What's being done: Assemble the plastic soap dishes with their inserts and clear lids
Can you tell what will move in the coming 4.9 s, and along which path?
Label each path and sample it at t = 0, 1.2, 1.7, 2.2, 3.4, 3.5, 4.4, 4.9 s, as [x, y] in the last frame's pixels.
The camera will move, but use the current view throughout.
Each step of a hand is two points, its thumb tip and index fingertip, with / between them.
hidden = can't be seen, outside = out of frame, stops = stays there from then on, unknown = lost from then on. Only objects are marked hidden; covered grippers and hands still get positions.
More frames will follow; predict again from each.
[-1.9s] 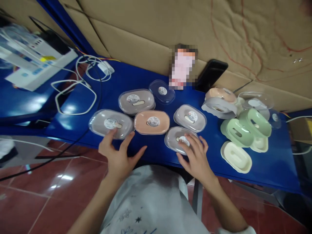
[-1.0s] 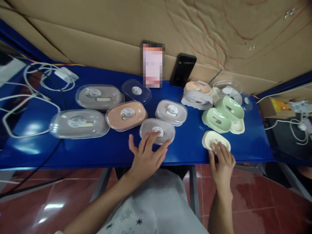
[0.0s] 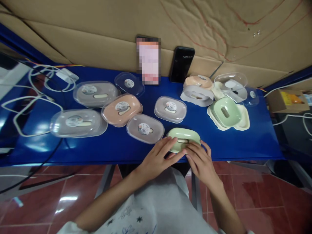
gray soap dish with clear lid: [78, 123] [78, 123] [78, 123] [78, 123] [78, 123] [78, 123] [78, 123] [88, 111]
gray soap dish with clear lid: [145, 128] [145, 128] [145, 128] [138, 127] [139, 98] stops
green slotted insert: [183, 139] [175, 148] [170, 147] [170, 140] [166, 143] [166, 143] [163, 141] [146, 136]
clear lid with sticker: [129, 84] [115, 79] [182, 140] [171, 139] [167, 143] [166, 143] [164, 140] [147, 135]
left hand: [171, 154]/[184, 150] [170, 161]/[176, 155] [161, 162]/[168, 159] [148, 142]/[148, 134] [157, 156]/[161, 146] [157, 156]/[161, 146] [136, 146]/[138, 137] [118, 121]/[116, 109]
right hand: [189, 156]/[183, 150] [120, 92]/[121, 73] [182, 156]/[186, 127] [176, 153]/[169, 139] [177, 156]/[170, 148] [177, 156]/[170, 148] [172, 152]/[165, 142] [153, 149]/[144, 136]

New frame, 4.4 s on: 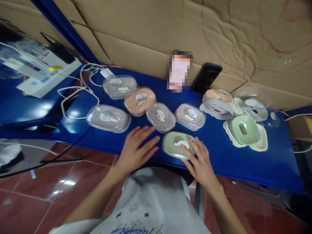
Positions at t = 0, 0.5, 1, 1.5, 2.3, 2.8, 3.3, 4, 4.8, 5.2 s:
gray soap dish with clear lid: [109, 118] [120, 106] [129, 106] stops
gray soap dish with clear lid: [190, 117] [190, 117] [193, 114] [193, 110] stops
green slotted insert: [179, 145] [165, 137] [161, 128] [157, 124] stops
clear lid with sticker: [180, 144] [166, 136] [161, 127] [158, 123] stops
gray slotted insert: [216, 109] [216, 109] [216, 109] [215, 118] [187, 150] [184, 147] [203, 138] [194, 144] [182, 149] [183, 151]
cream soap dish base: [229, 133] [229, 133] [229, 133] [229, 133] [229, 133] [229, 133] [227, 163] [178, 152] hidden hidden
clear lid with sticker: hidden hidden hidden hidden hidden [246, 118] [246, 118] [246, 118] [245, 121] [198, 152]
green slotted insert: [244, 129] [244, 129] [244, 129] [244, 129] [245, 128] [228, 132] stops
left hand: [154, 144]/[160, 137] [142, 119]/[143, 108] [157, 139]/[163, 134] [176, 159]/[185, 160] [177, 160]/[184, 158] [176, 158]/[181, 155] [188, 151]/[203, 146] [172, 161]/[178, 154] [172, 159]/[180, 152] [173, 160]/[180, 149]
right hand: [185, 158]/[181, 146] [168, 151]/[164, 137] [196, 130]/[201, 114] [218, 126]/[223, 119] [239, 138]/[241, 132] [227, 148]/[229, 137] [225, 184]/[226, 178] [197, 159]/[194, 150] [243, 124]/[244, 121] [209, 147]/[202, 138]

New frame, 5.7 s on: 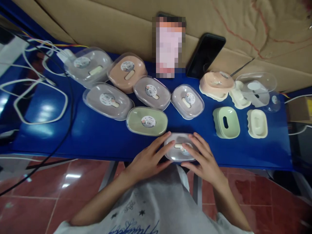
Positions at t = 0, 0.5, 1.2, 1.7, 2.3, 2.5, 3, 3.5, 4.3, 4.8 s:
gray slotted insert: [179, 147] [179, 147] [201, 136] [222, 131] stops
clear lid with sticker: [181, 147] [180, 147] [203, 136] [225, 131] [223, 130] stops
green slotted insert: [226, 122] [226, 122] [226, 122] [226, 122] [238, 118] [250, 130] [180, 145] [179, 146] [179, 146] [176, 146]
cream soap dish base: [257, 124] [257, 124] [268, 126] [268, 147] [181, 151] [184, 148] hidden hidden hidden hidden
peach slotted insert: [216, 83] [216, 83] [216, 83] [216, 83] [216, 83] [216, 83] [216, 83] [216, 83] [216, 86] [207, 139]
left hand: [170, 158]/[175, 142] [170, 158]/[173, 141] [190, 145]/[191, 130] [205, 144]/[211, 124] [172, 161]/[181, 156] [174, 157]/[185, 152] [167, 158]/[176, 153] [168, 158]/[175, 154] [170, 158]/[175, 153] [169, 158]/[173, 149]
right hand: [183, 164]/[182, 146] [178, 160]/[177, 147] [248, 140]/[258, 129] [250, 170]/[262, 161] [235, 134]/[240, 122] [243, 143]/[249, 136] [190, 160]/[183, 152] [234, 124]/[226, 113] [218, 92]/[219, 86] [200, 157]/[198, 153]

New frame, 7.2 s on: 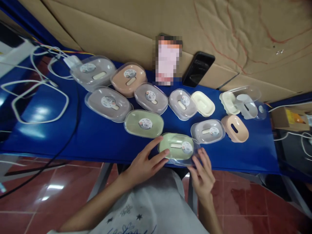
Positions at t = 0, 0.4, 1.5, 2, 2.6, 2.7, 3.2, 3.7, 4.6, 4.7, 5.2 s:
green slotted insert: [176, 146] [174, 145] [184, 119] stops
clear lid with sticker: [183, 150] [175, 144] [184, 117] stops
peach slotted insert: [235, 128] [235, 128] [235, 128] [239, 132] [183, 149] [175, 149] [173, 149] [176, 146] stops
cream soap dish base: [203, 103] [203, 103] [190, 150] [177, 155] [163, 148] [159, 149] hidden hidden hidden hidden hidden
clear lid with sticker: [247, 94] [247, 94] [247, 94] [247, 94] [247, 94] [247, 94] [247, 94] [248, 96] [242, 137] [247, 141] [178, 155]
left hand: [164, 158]/[169, 150] [166, 158]/[170, 149] [184, 164]/[194, 162] [168, 169]/[175, 167] [160, 161]/[171, 159] [158, 160]/[168, 157] [161, 159]/[167, 154] [162, 156]/[169, 152] [163, 155]/[169, 152] [163, 155]/[169, 151] [169, 180]/[171, 159]
right hand: [192, 167]/[194, 160] [186, 158]/[181, 152] [206, 163]/[201, 160] [235, 141]/[239, 136] [186, 163]/[184, 155] [180, 163]/[176, 154] [238, 133]/[234, 123] [245, 106]/[241, 106] [230, 133]/[235, 125] [239, 137]/[243, 130] [193, 169]/[197, 165]

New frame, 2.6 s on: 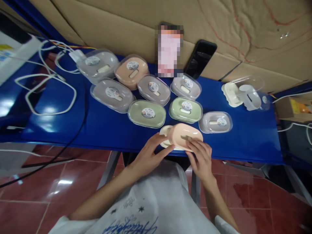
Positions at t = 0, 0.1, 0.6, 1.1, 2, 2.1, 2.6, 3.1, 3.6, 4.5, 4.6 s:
peach slotted insert: [186, 136] [178, 136] [175, 137] [178, 134] [179, 134] [179, 133] [179, 133] [182, 134] [184, 134] stops
clear lid with sticker: [249, 84] [249, 84] [249, 84] [250, 85] [243, 127] [249, 129] [181, 139] [181, 135] [184, 135] stops
left hand: [164, 149]/[174, 146] [161, 149]/[171, 145] [164, 147]/[170, 142] [166, 144]/[172, 141] [167, 144]/[172, 141] [167, 144]/[172, 140] [172, 165]/[174, 144] [176, 152]/[178, 139] [177, 147]/[183, 141] stops
right hand: [189, 152]/[186, 143] [183, 151]/[179, 142] [240, 121]/[236, 111] [248, 96]/[244, 96] [232, 123]/[238, 116] [241, 127]/[245, 120] [195, 155]/[199, 150] [187, 148]/[190, 134] [192, 146]/[192, 136] [192, 144]/[190, 135] [191, 145]/[190, 134]

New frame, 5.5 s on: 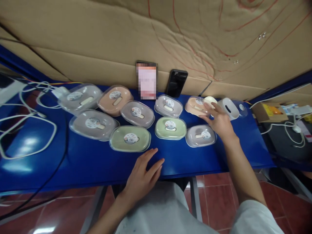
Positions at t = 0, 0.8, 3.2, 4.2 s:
cream soap dish base: [211, 101] [193, 139] hidden hidden
gray slotted insert: [229, 109] [229, 109] [169, 153] [173, 149]
clear lid with sticker: [241, 108] [241, 108] hidden [171, 154]
left hand: [157, 165]/[163, 159] [168, 175]/[172, 170] [159, 166]/[160, 157] [160, 168]/[162, 149]
right hand: [201, 116]/[203, 104] [203, 160]/[199, 155] unknown

